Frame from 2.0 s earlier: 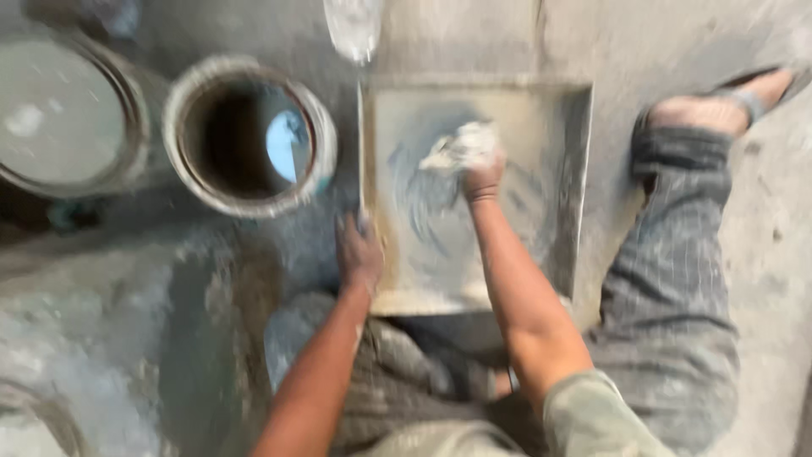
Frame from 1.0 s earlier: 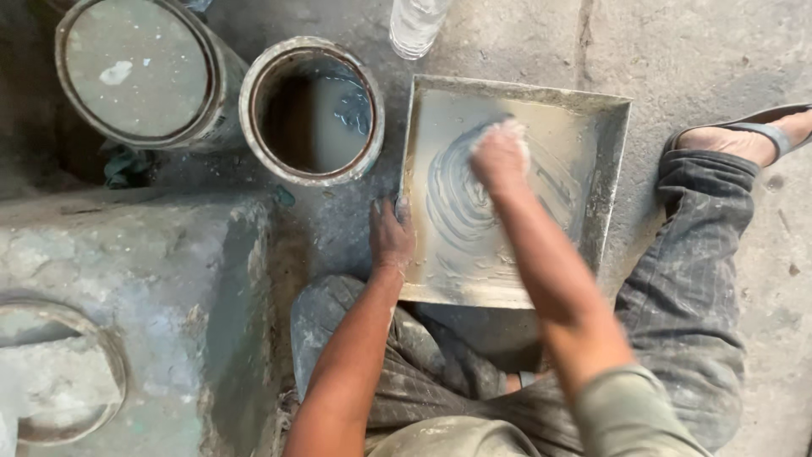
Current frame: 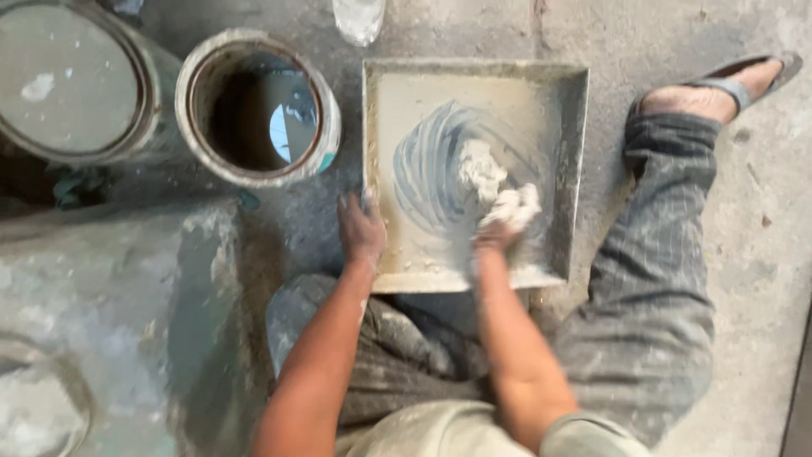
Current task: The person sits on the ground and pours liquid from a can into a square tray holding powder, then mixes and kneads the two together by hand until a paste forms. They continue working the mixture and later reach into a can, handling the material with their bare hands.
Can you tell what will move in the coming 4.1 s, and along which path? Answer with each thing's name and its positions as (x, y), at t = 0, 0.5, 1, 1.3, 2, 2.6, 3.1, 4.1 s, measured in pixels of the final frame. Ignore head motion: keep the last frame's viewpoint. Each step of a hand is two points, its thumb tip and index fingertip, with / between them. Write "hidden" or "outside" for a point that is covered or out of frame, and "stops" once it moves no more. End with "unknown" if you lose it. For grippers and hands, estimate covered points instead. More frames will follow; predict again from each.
lump of off-white putty: (495, 188) (455, 168) (472, 152) (466, 174) (482, 173) (446, 183) (465, 172) (466, 180)
right hand: (507, 181)/(510, 179) (438, 202)/(435, 190) (426, 125)/(441, 106) (423, 230)/(407, 210) (529, 160)/(533, 142) (435, 228)/(421, 204) (404, 170)/(417, 139) (513, 151)/(516, 132)

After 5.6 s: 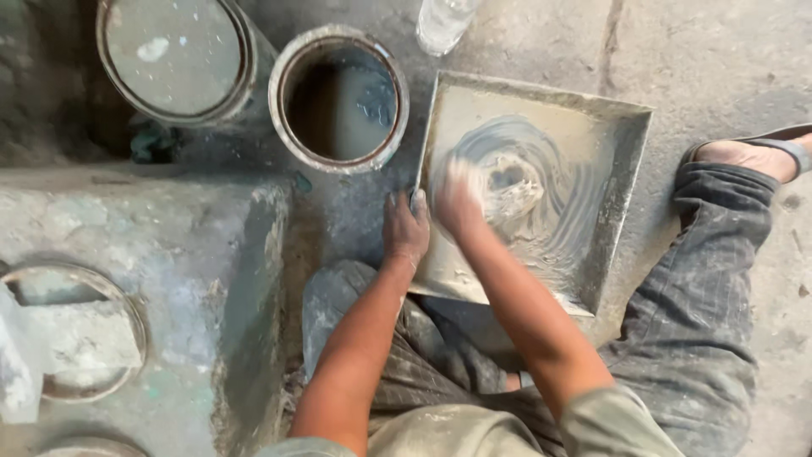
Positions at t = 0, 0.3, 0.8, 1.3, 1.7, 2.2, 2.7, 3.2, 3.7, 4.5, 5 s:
lump of off-white putty: (505, 190) (522, 183) (516, 166) (507, 198) (523, 189) (519, 192) (542, 196) (501, 185) (518, 172) (522, 182) (527, 174)
left hand: (425, 187)/(404, 180) (423, 182)/(403, 172) (417, 189)/(395, 182) (422, 180)/(401, 172) (422, 183)/(400, 173) (418, 188)/(398, 181) (419, 181)/(398, 174) (412, 191)/(388, 184) (417, 192)/(396, 184) (427, 183)/(403, 175) (462, 243)/(436, 201)
right hand: (440, 177)/(452, 150) (517, 225)/(509, 213) (528, 151)/(534, 127) (490, 230)/(482, 215) (541, 200)/(540, 209) (447, 197)/(452, 187) (563, 194)/(573, 194) (494, 181)/(498, 160) (481, 137)/(493, 131) (497, 200)/(494, 193) (565, 176)/(555, 165)

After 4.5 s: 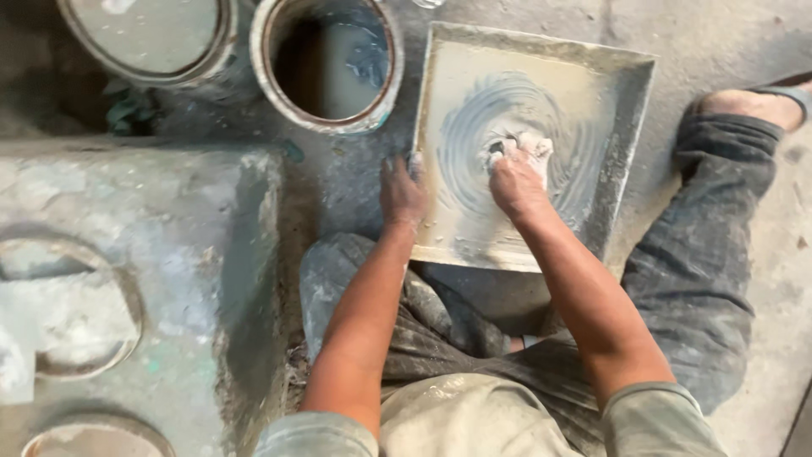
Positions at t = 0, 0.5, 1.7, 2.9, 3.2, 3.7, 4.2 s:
flat metal scraper blades: (51, 317) (51, 317) (51, 317) (51, 317) (51, 317) (0, 320) outside
left hand: (423, 150)/(398, 143) (463, 206)/(434, 165) (550, 184)/(554, 158) (334, 207)/(325, 203) (342, 281)/(330, 258) (174, 258)/(108, 218) outside
right hand: (495, 165)/(491, 159) (565, 137)/(554, 126) (577, 159)/(549, 160) (556, 155)/(544, 148) (569, 153)/(566, 142) (540, 160)/(528, 147) (529, 163)/(517, 145)

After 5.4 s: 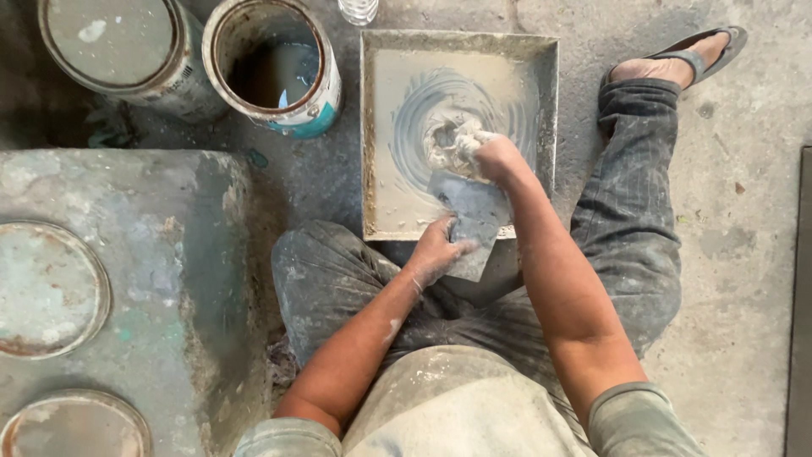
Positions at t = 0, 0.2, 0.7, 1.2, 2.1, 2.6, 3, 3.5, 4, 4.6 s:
lump of off-white putty: (457, 140) (458, 137) (462, 131) (465, 121) (459, 101) stops
flat metal scraper blades: (469, 213) (474, 191) (466, 178) (468, 159) (457, 145) (445, 127) (462, 164) (457, 145) (443, 136) (446, 152)
left hand: (476, 242)/(472, 221) (475, 223)/(461, 215) (458, 183)/(444, 180) (471, 181)/(458, 167) (446, 150)/(448, 145) (437, 136)/(443, 131) (455, 173)/(453, 161) (442, 154)/(447, 153) (457, 141)/(424, 126) (454, 159)/(432, 157)
right hand: (457, 140)/(460, 141) (472, 134)/(465, 138) (477, 131)/(467, 130) (498, 125)/(488, 122) (508, 123)/(464, 119) (542, 146)/(492, 137) (583, 109)/(528, 84) (585, 122)/(524, 100) (588, 132)/(533, 102) (608, 136)/(529, 99)

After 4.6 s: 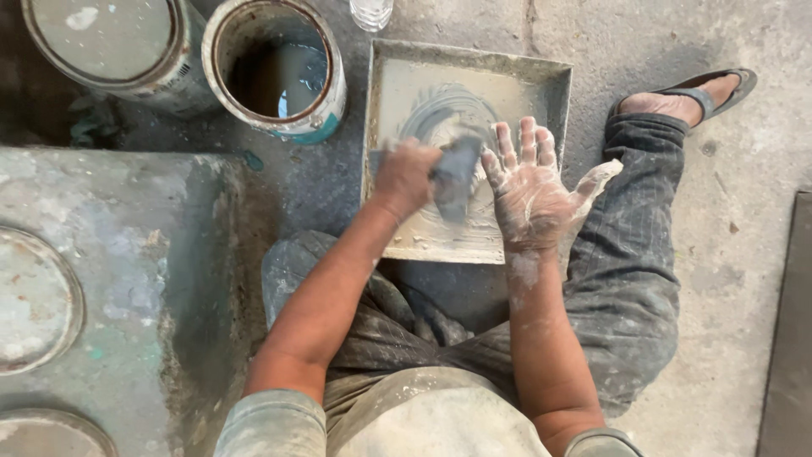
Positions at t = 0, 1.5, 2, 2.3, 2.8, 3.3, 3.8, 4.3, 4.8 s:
flat metal scraper blades: (449, 170) (464, 184) (460, 154) (453, 153) (446, 153) (459, 152) (456, 155) (460, 180) (470, 181)
left hand: (456, 176)/(434, 172) (457, 189)/(460, 176) (471, 162)/(449, 147) (460, 171)/(448, 153) (451, 164)/(435, 146) (458, 163)/(446, 150) (447, 158)/(447, 152) (450, 182)/(447, 175) (459, 188)/(450, 187)
right hand: (615, 172)/(538, 124) (616, 187)/(537, 139) (600, 200)/(536, 161) (594, 218)/(520, 179) (471, 234)/(498, 184) (453, 260)/(484, 192) (487, 235)/(483, 198) (501, 207)/(505, 208) (516, 190)/(513, 189)

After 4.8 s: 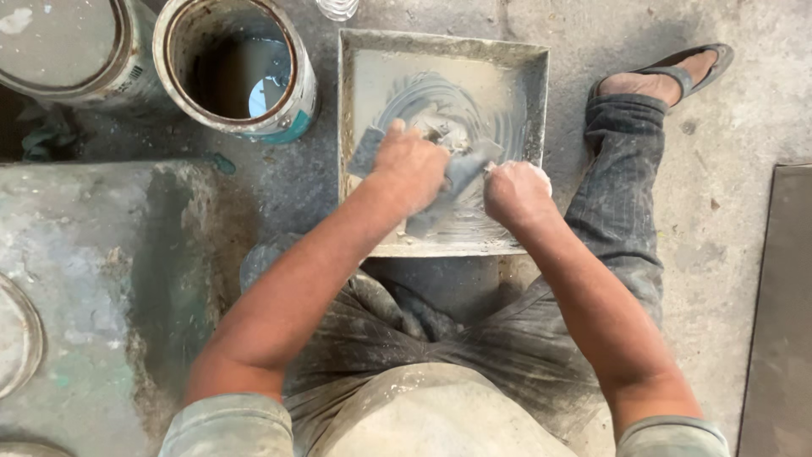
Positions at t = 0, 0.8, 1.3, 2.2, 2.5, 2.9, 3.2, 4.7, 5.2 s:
flat metal scraper blades: (450, 173) (426, 160) (454, 163) (442, 161) (437, 152) (429, 153) (426, 156) (444, 178) (417, 145)
left hand: (440, 180)/(431, 180) (435, 171)/(430, 168) (436, 162)/(444, 158) (431, 169)/(432, 167) (430, 153)/(428, 159) (431, 162)/(420, 165) (446, 176)/(430, 172) (457, 186)/(439, 172) (423, 147)/(394, 135)
right hand: (498, 179)/(495, 178) (499, 193)/(496, 174) (442, 243)/(442, 210) (472, 232)/(470, 232) (477, 233)/(465, 228) (493, 229)/(490, 216) (502, 215)/(506, 200) (594, 169)/(523, 119) (464, 244)/(472, 189)

